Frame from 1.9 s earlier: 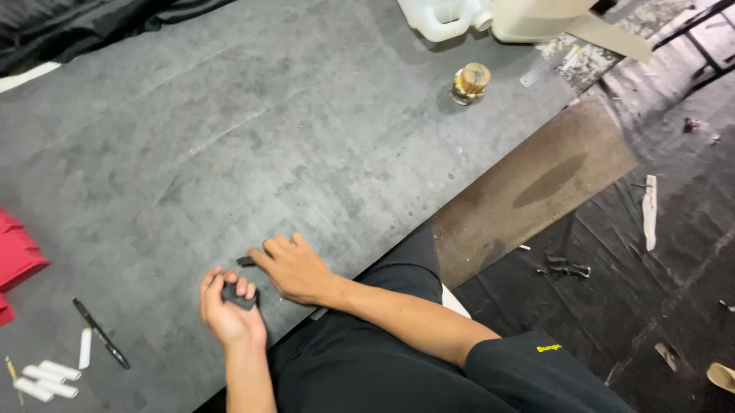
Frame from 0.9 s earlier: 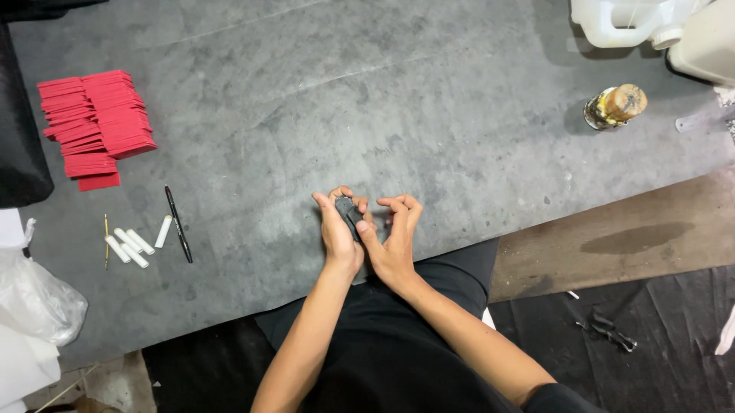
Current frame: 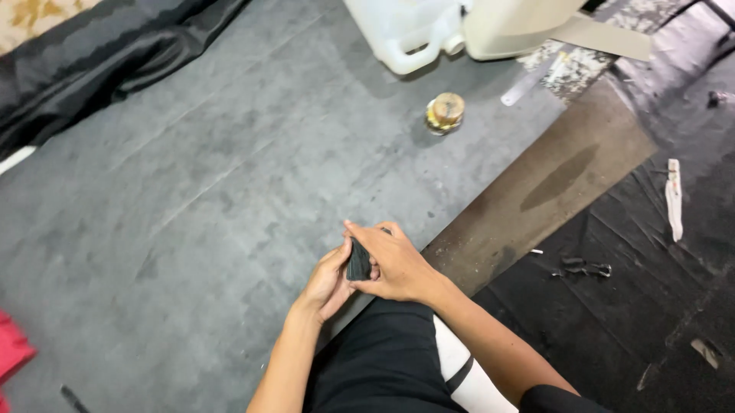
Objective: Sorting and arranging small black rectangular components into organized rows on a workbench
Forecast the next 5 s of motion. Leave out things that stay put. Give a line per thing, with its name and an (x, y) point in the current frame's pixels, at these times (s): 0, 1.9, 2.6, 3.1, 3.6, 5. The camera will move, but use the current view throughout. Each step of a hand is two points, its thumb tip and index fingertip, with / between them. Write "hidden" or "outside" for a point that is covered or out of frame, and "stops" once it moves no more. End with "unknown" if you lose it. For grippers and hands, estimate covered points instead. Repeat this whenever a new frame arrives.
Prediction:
stack of black rectangular pieces: (358, 262) (505, 153) (394, 122) (374, 109) (391, 109) (310, 10)
left hand: (351, 239)/(366, 244) (520, 138)/(504, 156) (391, 112)/(401, 114) (357, 100)/(367, 87) (355, 91)/(373, 75) (300, 175)/(284, 160)
right hand: (352, 283)/(346, 224) outside/(618, 3) (453, 117)/(446, 112) (387, 88)/(384, 90) (401, 104)/(382, 94) (304, 30)/outside

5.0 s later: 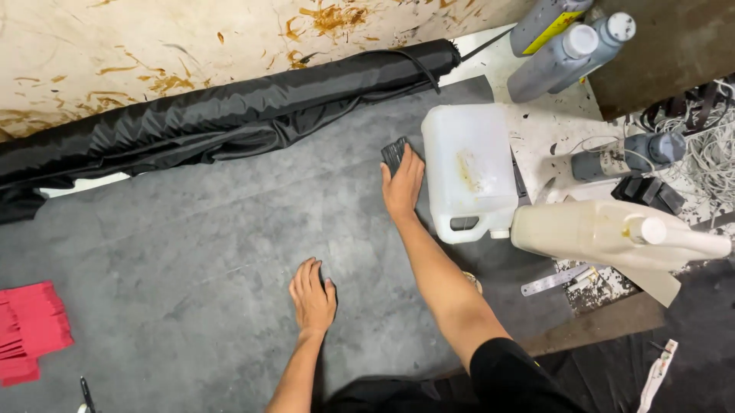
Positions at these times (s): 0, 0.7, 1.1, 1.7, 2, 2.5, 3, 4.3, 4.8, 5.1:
small stack of black rectangular pieces: (668, 198) (668, 198) (668, 198) (668, 198) (668, 199) (672, 204) (682, 217) (608, 327) (429, 253) (367, 199)
left hand: (327, 281)/(320, 263) (334, 281)/(320, 263) (485, 350)/(490, 341) (546, 327)/(546, 321) (549, 324)/(549, 321) (545, 324)/(552, 322) (543, 324)/(552, 323) (602, 315)/(602, 291) (375, 283)/(379, 266) (340, 252)/(338, 244)
right hand: (382, 165)/(407, 145) (378, 349)/(385, 327) (591, 355)/(589, 345) (685, 198)/(681, 192) (669, 199)/(664, 189) (672, 199)/(679, 197) (677, 214)/(674, 221) (581, 332)/(592, 306) (416, 265)/(434, 237) (360, 210)/(377, 190)

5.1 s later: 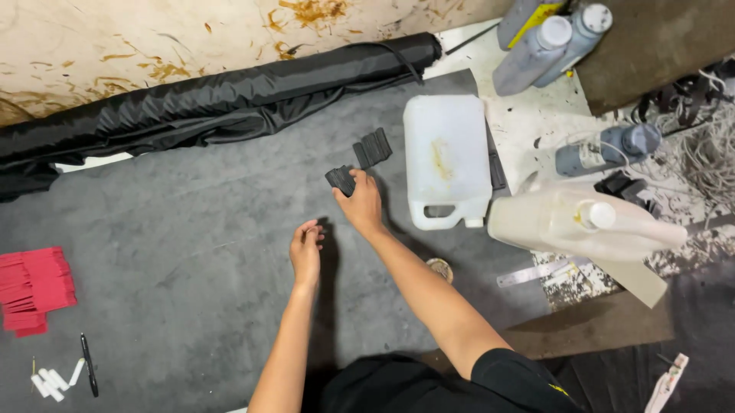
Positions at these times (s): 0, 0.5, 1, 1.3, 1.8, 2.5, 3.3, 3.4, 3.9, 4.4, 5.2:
small stack of black rectangular pieces: (341, 180) (334, 170) (340, 170) (343, 165) (358, 154) stops
large bunch of black rectangular pieces: (627, 189) (627, 189) (627, 189) (627, 189) (627, 189) (627, 189) (627, 189) (627, 189) (627, 189) (627, 189) (605, 210)
left hand: (316, 230)/(315, 223) (327, 187)/(323, 182) (337, 177)/(328, 175) (340, 173)/(330, 170) (345, 167)/(341, 155) (348, 271)/(343, 251) (347, 274)/(345, 256) (347, 275)/(345, 256) (353, 278)/(346, 254) (436, 300)/(443, 291) (592, 282)/(602, 276)
right hand: (335, 190)/(352, 173) (348, 169)/(359, 162) (364, 163)/(365, 160) (373, 155)/(374, 139) (380, 156)/(383, 139) (400, 329)/(394, 322) outside outside (447, 339)/(442, 327) (474, 302)/(468, 293) (625, 205)/(624, 207)

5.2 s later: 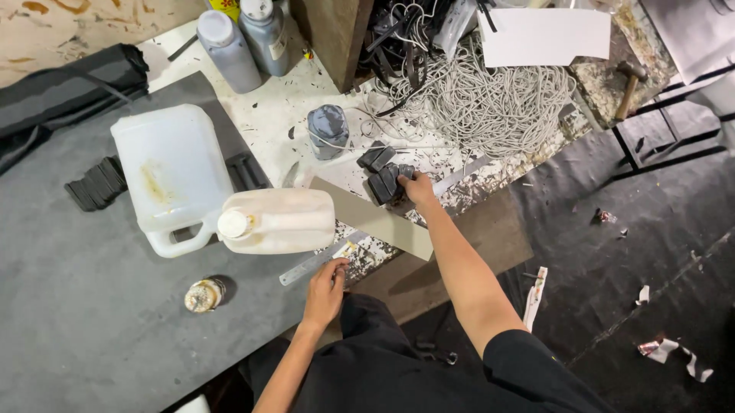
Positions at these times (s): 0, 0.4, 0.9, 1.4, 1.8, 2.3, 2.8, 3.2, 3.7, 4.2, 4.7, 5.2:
large bunch of black rectangular pieces: (389, 184) (384, 186) (388, 187) (393, 189) (398, 195) (381, 237) (244, 320) (55, 278) (69, 245) (53, 247) (34, 255) outside
left hand: (339, 271)/(348, 263) (359, 244)/(368, 235) (375, 186)/(369, 189) (386, 191)/(379, 197) (395, 194)/(387, 200) (375, 236)/(361, 232) (230, 331)/(217, 320) (39, 280)/(36, 271) (56, 247)/(54, 246) (14, 257)/(16, 259) outside outside
right hand: (398, 176)/(407, 175) (392, 181)/(399, 181) (390, 185)/(397, 187) (395, 183)/(398, 186) (406, 193)/(406, 195) (385, 234)/(388, 235) (247, 326)/(254, 294) (43, 276)/(56, 268) (63, 244)/(89, 233) (76, 229)/(85, 234) (92, 226)/(95, 231) (37, 262)/(31, 244)

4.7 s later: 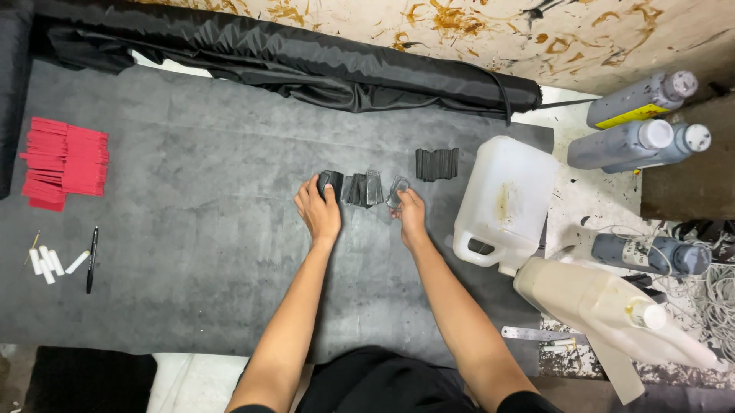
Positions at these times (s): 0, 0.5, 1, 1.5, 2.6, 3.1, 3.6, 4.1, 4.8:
large bunch of black rectangular pieces: (358, 188) (355, 187) (349, 188) (349, 188) (350, 187) (351, 184) (344, 187) stops
left hand: (329, 187)/(317, 177) (356, 206)/(348, 192) (334, 231)/(322, 213) (332, 224)/(327, 208) (360, 204)/(362, 189) (362, 181)/(376, 172) (371, 194)/(369, 182) (375, 180)/(366, 172) (375, 178)/(371, 173)
right hand: (398, 191)/(395, 196) (384, 206)/(392, 191) (410, 168)/(417, 171) (409, 168)/(408, 167) (380, 194)/(387, 189) (372, 207)/(386, 184) (373, 196)/(393, 174) (406, 193)/(410, 181) (409, 173)/(412, 166)

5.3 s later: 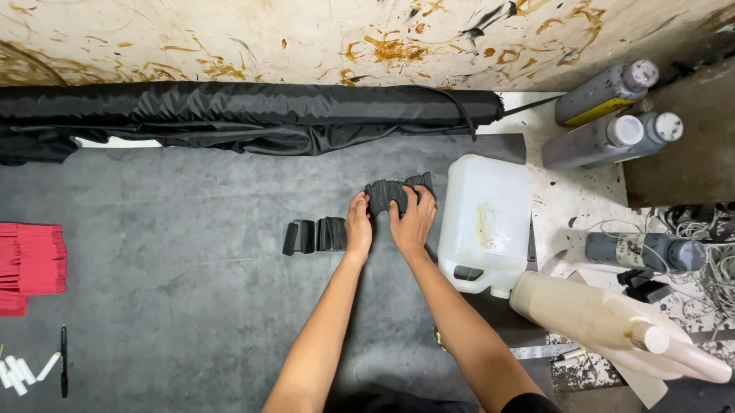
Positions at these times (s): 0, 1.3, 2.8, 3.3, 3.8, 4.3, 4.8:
left hand: (360, 201)/(364, 194) (318, 247)/(318, 234) (319, 244)/(328, 237) (319, 244)/(323, 236) (338, 232)/(336, 226) (345, 243)/(341, 234) (335, 248)/(341, 237)
right hand: (395, 203)/(404, 188) (344, 237)/(350, 223) (325, 244)/(331, 225) (342, 236)/(348, 220) (358, 242)/(364, 223) (358, 248)/(366, 228) (365, 248)/(373, 231)

